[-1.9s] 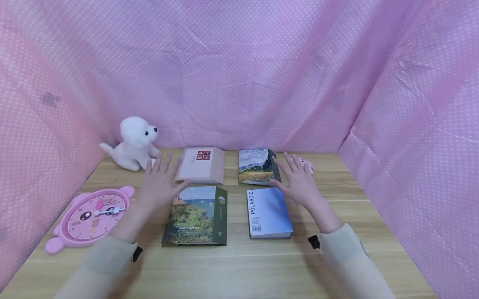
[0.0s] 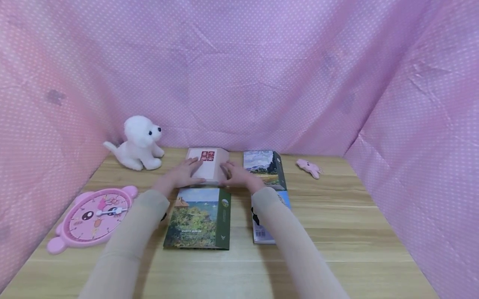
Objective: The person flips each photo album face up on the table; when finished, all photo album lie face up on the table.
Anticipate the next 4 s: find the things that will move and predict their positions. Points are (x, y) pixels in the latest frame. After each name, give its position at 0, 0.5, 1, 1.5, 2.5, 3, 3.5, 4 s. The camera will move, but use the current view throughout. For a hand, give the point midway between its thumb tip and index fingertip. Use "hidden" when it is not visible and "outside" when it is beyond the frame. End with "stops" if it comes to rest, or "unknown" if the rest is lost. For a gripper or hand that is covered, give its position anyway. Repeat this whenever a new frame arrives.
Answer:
pale pink photo album with red characters: (207, 166) (206, 166) (209, 163) (212, 160) (214, 157) (212, 157) stops
left hand: (201, 171) (201, 171) (201, 171) (205, 167) (209, 152) (205, 149) (198, 150) (195, 152)
right hand: (217, 173) (216, 173) (217, 168) (219, 161) (215, 152) (211, 162) (211, 167) (212, 170)

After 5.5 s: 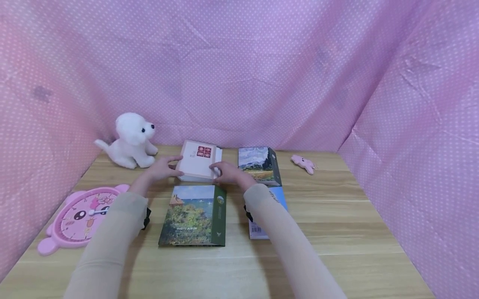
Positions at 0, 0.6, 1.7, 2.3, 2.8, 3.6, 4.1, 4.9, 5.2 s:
photo album with wheat field and clouds painting: (258, 165) (258, 165) (258, 165) (258, 165) (258, 166) (257, 164) (258, 162) (257, 156) (259, 155)
left hand: (180, 165) (186, 157) (236, 157) (243, 167) (245, 176) (242, 180) (244, 180) (252, 169) (255, 164)
right hand: (208, 174) (217, 164) (262, 160) (273, 172) (274, 175) (272, 171) (271, 166) (267, 155) (266, 153)

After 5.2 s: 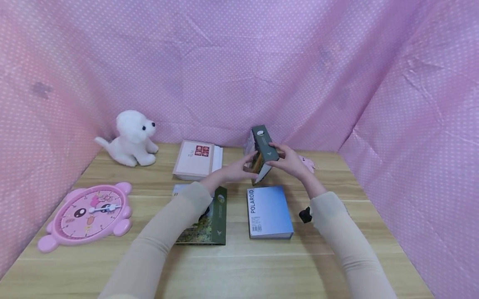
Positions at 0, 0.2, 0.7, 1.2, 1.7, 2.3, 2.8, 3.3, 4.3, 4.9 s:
photo album with wheat field and clouds painting: (260, 154) (260, 154) (255, 153) (249, 153) (244, 154) (246, 157) (252, 161) stops
left hand: (256, 163) (255, 158) (249, 149) (244, 148) (241, 147) (240, 153) (241, 161) (239, 165) (233, 165) (218, 166)
right hand: (268, 153) (265, 152) (259, 152) (251, 156) (247, 162) (250, 168) (257, 172) (260, 175) (264, 174) (255, 175)

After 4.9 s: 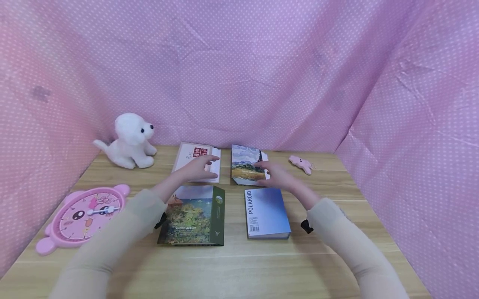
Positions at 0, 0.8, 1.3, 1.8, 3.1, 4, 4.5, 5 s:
green photo album with seaside garden painting: (192, 215) (192, 215) (192, 215) (192, 215) (199, 214) (207, 209) (214, 203) (216, 202)
left hand: (216, 167) (205, 187) (204, 195) (204, 194) (206, 188) (206, 181) (207, 174) (207, 175)
right hand: (253, 175) (226, 204) (215, 225) (212, 231) (214, 222) (212, 212) (215, 204) (211, 206)

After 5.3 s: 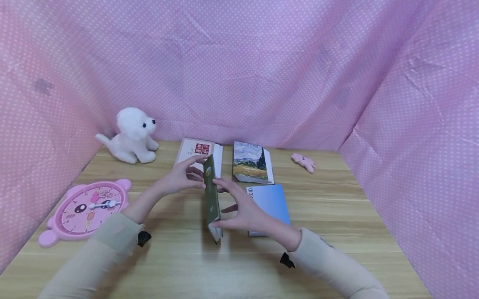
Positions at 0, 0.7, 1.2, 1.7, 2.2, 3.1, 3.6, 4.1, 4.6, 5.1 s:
green photo album with seaside garden painting: (213, 200) (204, 203) (200, 204) (193, 206) (188, 210) (184, 212) stops
left hand: (205, 171) (194, 174) (190, 175) (180, 181) (173, 188) (167, 193) (171, 185) (186, 179) (206, 185) (231, 195)
right hand: (210, 204) (207, 216) (204, 221) (202, 225) (199, 226) (195, 229) (200, 227) (221, 210) (245, 200) (268, 193)

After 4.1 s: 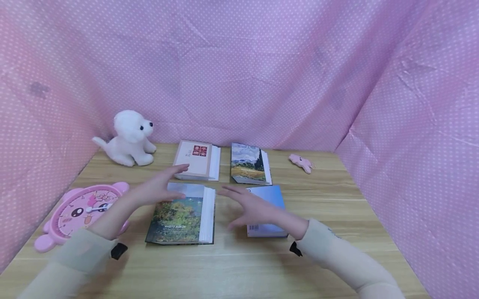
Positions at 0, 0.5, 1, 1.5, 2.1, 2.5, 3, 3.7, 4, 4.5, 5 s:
blue Polaroid photo album: (266, 211) (266, 211) (266, 211) (266, 211) (266, 211) (267, 211) (265, 209) (262, 206) (260, 205) (258, 203) (254, 201)
left hand: (184, 181) (204, 186) (229, 196) (247, 206) (256, 219) (254, 221) (255, 222) (256, 215) (256, 210) (254, 194) (248, 185)
right hand: (219, 211) (243, 201) (266, 194) (279, 197) (282, 202) (281, 201) (279, 197) (273, 190) (269, 188) (263, 185) (260, 189)

